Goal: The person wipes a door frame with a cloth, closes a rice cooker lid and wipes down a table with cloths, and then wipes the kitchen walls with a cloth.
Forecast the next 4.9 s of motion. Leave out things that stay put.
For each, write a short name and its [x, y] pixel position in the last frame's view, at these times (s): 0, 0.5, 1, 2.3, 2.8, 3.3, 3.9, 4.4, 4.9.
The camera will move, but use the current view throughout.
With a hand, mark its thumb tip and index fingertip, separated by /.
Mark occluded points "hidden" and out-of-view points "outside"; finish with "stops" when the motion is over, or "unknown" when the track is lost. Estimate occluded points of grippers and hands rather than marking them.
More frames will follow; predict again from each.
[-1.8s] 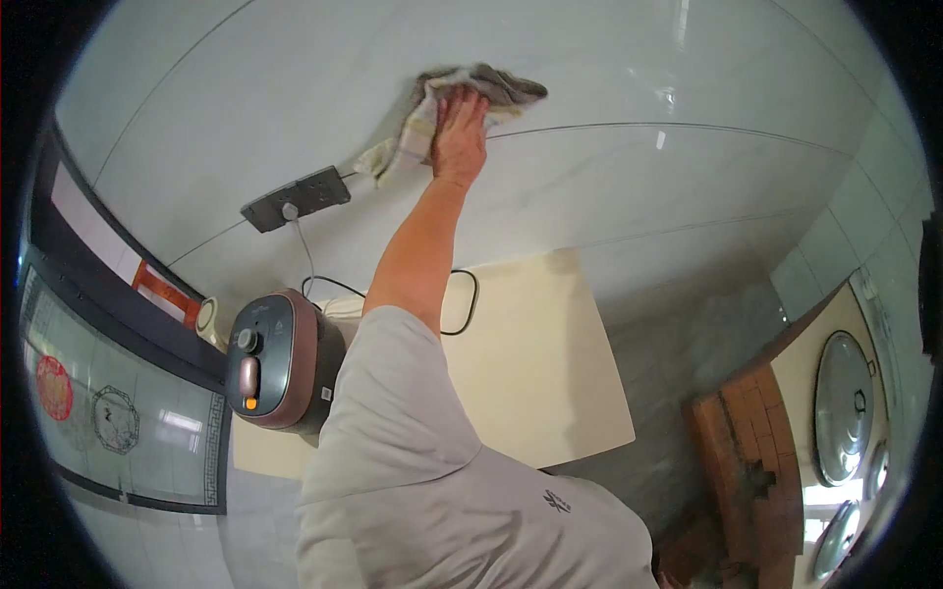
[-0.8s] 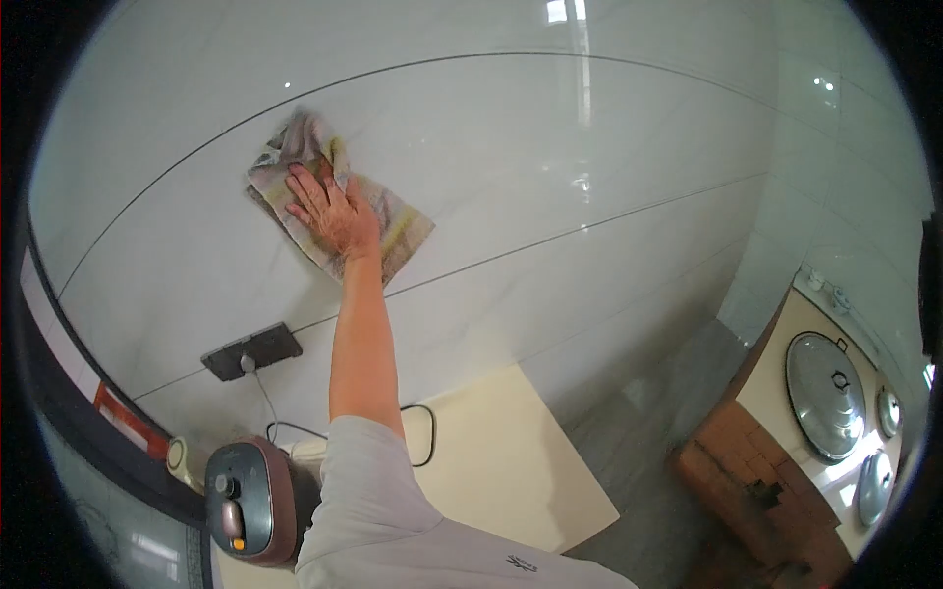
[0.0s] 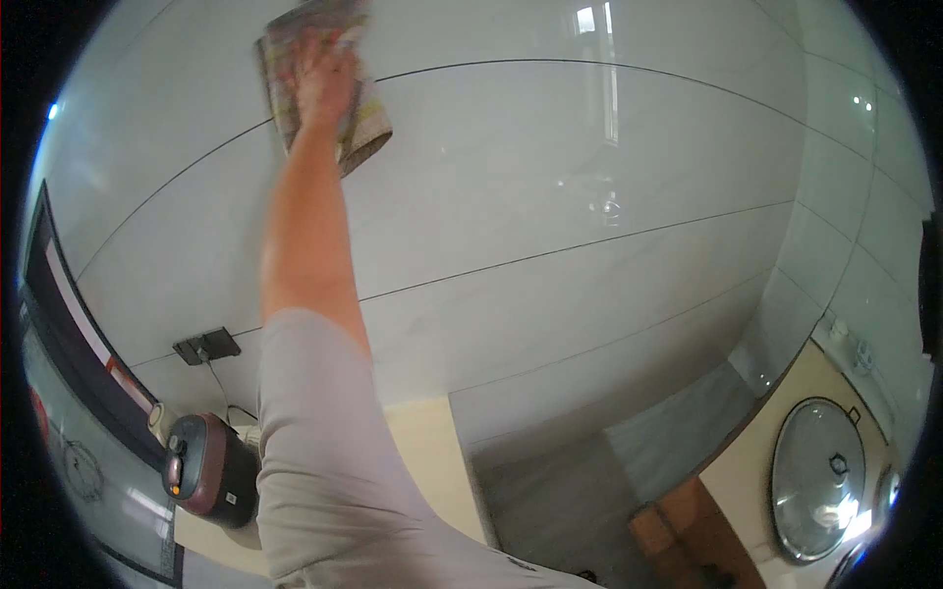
grey and yellow striped cloth: [324, 85] [488, 229] [609, 44] hidden [705, 257] [637, 295] [514, 276] [478, 436] [381, 424]
dark brown cloth: hidden [662, 588] [642, 569] [678, 527] outside outside outside outside [650, 558]
left hand: [346, 60]/[332, 40] [489, 222]/[486, 188] [631, 45]/[633, 21] [733, 89]/[736, 70] [721, 290]/[730, 279] [637, 331]/[647, 309] [513, 284]/[527, 257] [428, 414]/[451, 402] [380, 429]/[377, 412]
right hand: [637, 564]/[642, 562] [669, 588]/[670, 588] [651, 568]/[652, 570] [689, 524]/[686, 532] outside outside outside outside [661, 553]/[665, 547]

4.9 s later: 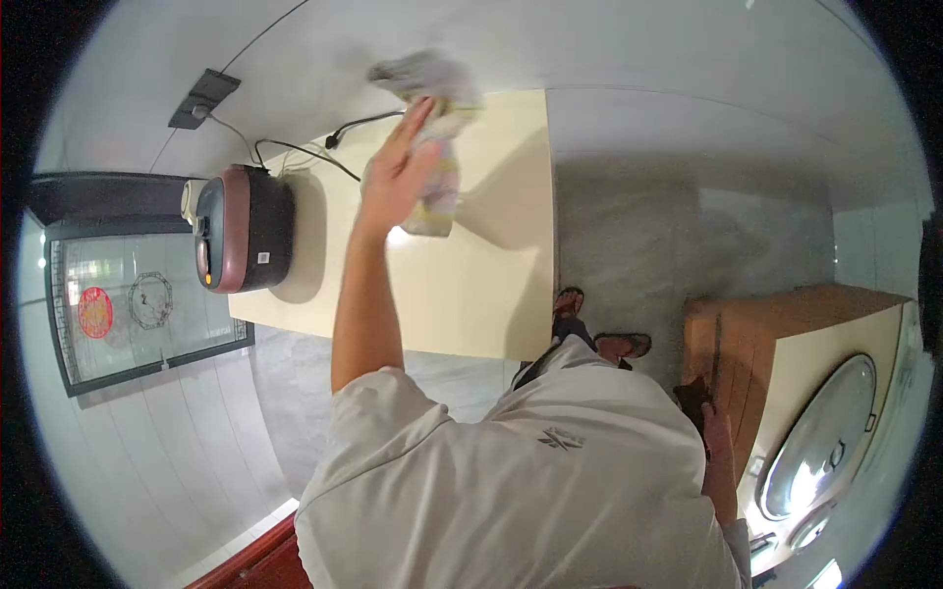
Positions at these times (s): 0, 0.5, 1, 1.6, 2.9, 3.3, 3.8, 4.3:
grey and yellow striped cloth: [433, 135] [468, 150] [476, 193] [482, 192] hidden hidden hidden hidden
dark brown cloth: [693, 401] [683, 398] [680, 398] [662, 421] [468, 537] [386, 569] outside [340, 584]
left hand: [428, 145]/[428, 115] [489, 203]/[461, 174] [478, 237]/[473, 231] [470, 219]/[475, 181] [591, 506]/[608, 499] [453, 551]/[464, 549] outside outside/[347, 586]
right hand: [705, 405]/[710, 397] [692, 411]/[698, 398] [690, 409]/[696, 400] [668, 439]/[678, 434] [477, 552]/[479, 541] [379, 573]/[391, 572] outside [327, 578]/[331, 581]

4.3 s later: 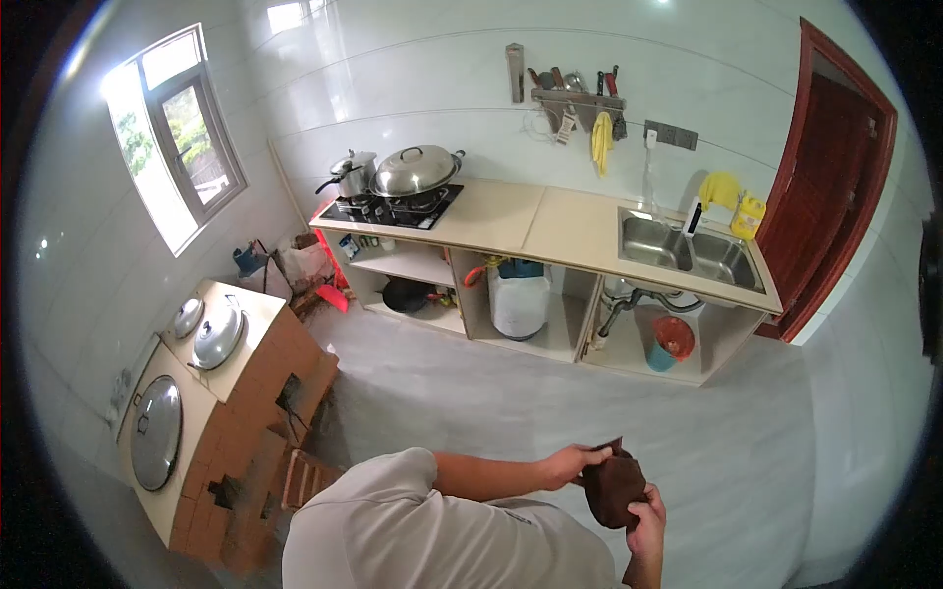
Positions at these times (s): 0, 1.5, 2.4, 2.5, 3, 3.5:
dark brown cloth: [613, 484] [829, 339] [817, 130] [816, 113] [756, 158] [775, 89]
left hand: [609, 448]/[614, 459] [757, 351]/[755, 347] [698, 305]/[686, 299] [697, 304]/[683, 300] [697, 341]/[684, 343] [690, 375]/[680, 373]
right hand: [631, 507]/[636, 487] [844, 341]/[834, 330] [819, 127]/[822, 124] [814, 109]/[820, 104] [756, 160]/[754, 156] [768, 88]/[770, 81]

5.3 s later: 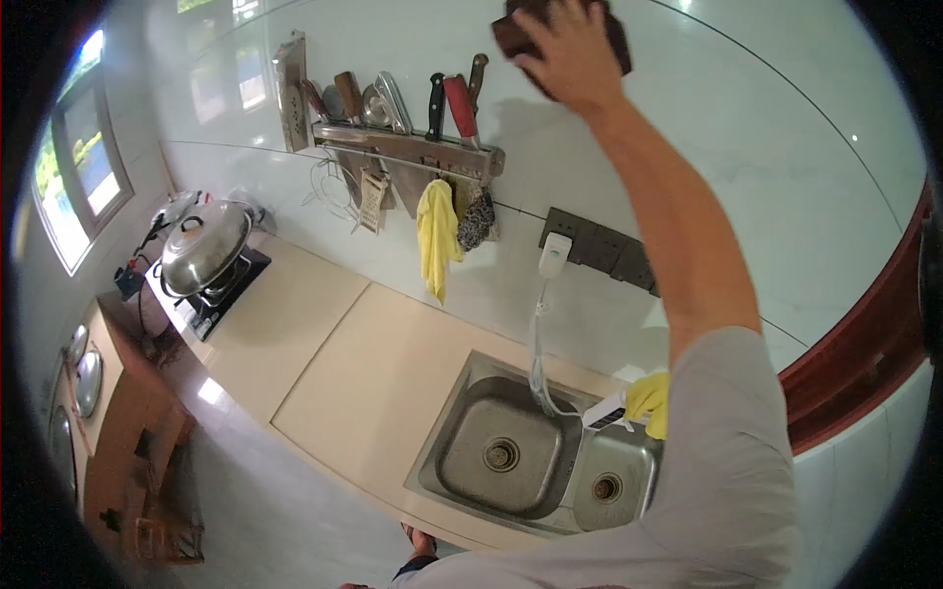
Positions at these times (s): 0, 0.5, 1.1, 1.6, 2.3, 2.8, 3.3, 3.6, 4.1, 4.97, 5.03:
dark brown cloth: [561, 44] [591, 25] [622, 141] [804, 246] [536, 185] [739, 237] [798, 294] [817, 321] [783, 350] [746, 209] [731, 193]
left hand: [369, 584]/[368, 577] [289, 537]/[293, 540] [323, 553]/[321, 554] [314, 546]/[312, 545] [347, 572]/[351, 578] [336, 525]/[334, 532] [332, 527]/[326, 532] [337, 525]/[336, 528] [339, 558]/[340, 555] [314, 570]/[312, 564] [300, 575]/[300, 573]
right hand: [532, 48]/[525, 8] [562, 31]/[571, 1] [613, 177]/[599, 144] [799, 224]/[819, 227] [520, 207]/[508, 192] [722, 270]/[719, 244] [786, 292]/[798, 283] [813, 306]/[827, 310] [792, 334]/[790, 350] [778, 197]/[765, 187] [767, 179]/[752, 170]

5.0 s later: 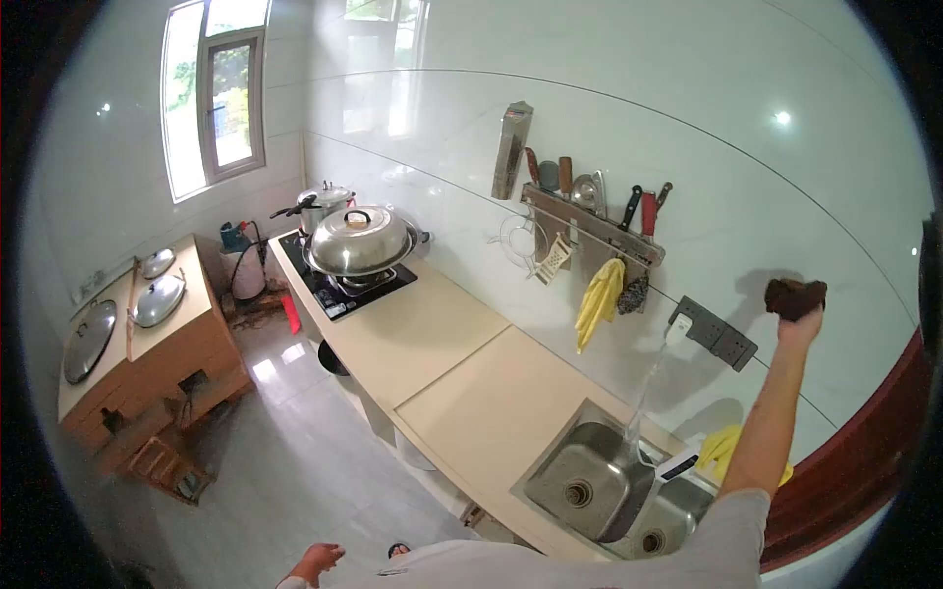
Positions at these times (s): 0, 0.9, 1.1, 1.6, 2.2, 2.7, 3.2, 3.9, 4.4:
dark brown cloth: [794, 297] [702, 118] [598, 73] [626, 35] [551, 27] [669, 52] [579, 61] [479, 86] [542, 90]
left hand: [344, 554]/[342, 552] [263, 385]/[264, 381] [294, 305]/[294, 301] [336, 234]/[339, 229] [336, 216]/[335, 216] [329, 160]/[329, 158] [337, 179]/[338, 177] [315, 179]/[316, 178] [275, 193]/[275, 191]
right hand: [817, 289]/[808, 283] [687, 96]/[712, 106] [584, 74]/[596, 57] [604, 27]/[625, 26] [543, 26]/[548, 11] [650, 27]/[683, 38] [478, 62]/[484, 42] [468, 94]/[470, 73] [530, 86]/[535, 63]

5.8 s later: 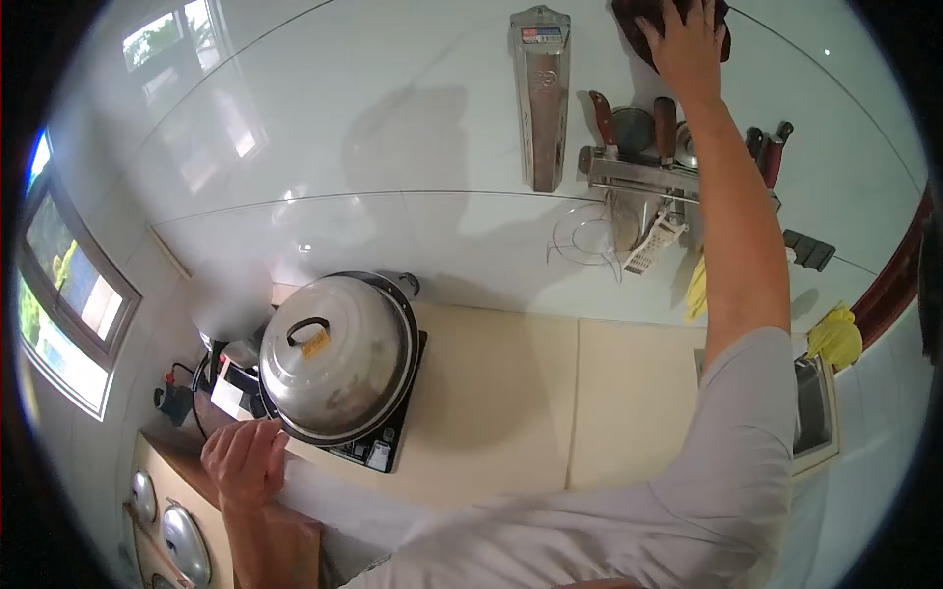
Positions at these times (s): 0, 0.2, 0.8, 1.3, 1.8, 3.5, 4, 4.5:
dark brown cloth: [670, 29] [669, 31] [671, 41] [675, 36] [673, 63] hidden hidden hidden
metal chopstick holder lid: [541, 35] [541, 35] [545, 37] outside [546, 31] hidden [534, 26] [534, 26]
left hand: [276, 430]/[270, 422] [352, 403]/[349, 381] [549, 51]/[551, 22] outside [537, 37]/[525, 36] unknown
right hand: [643, 21]/outside [640, 18]/outside [648, 40]/[673, 6] [649, 42]/[671, 11] [651, 46]/[677, 15] unknown

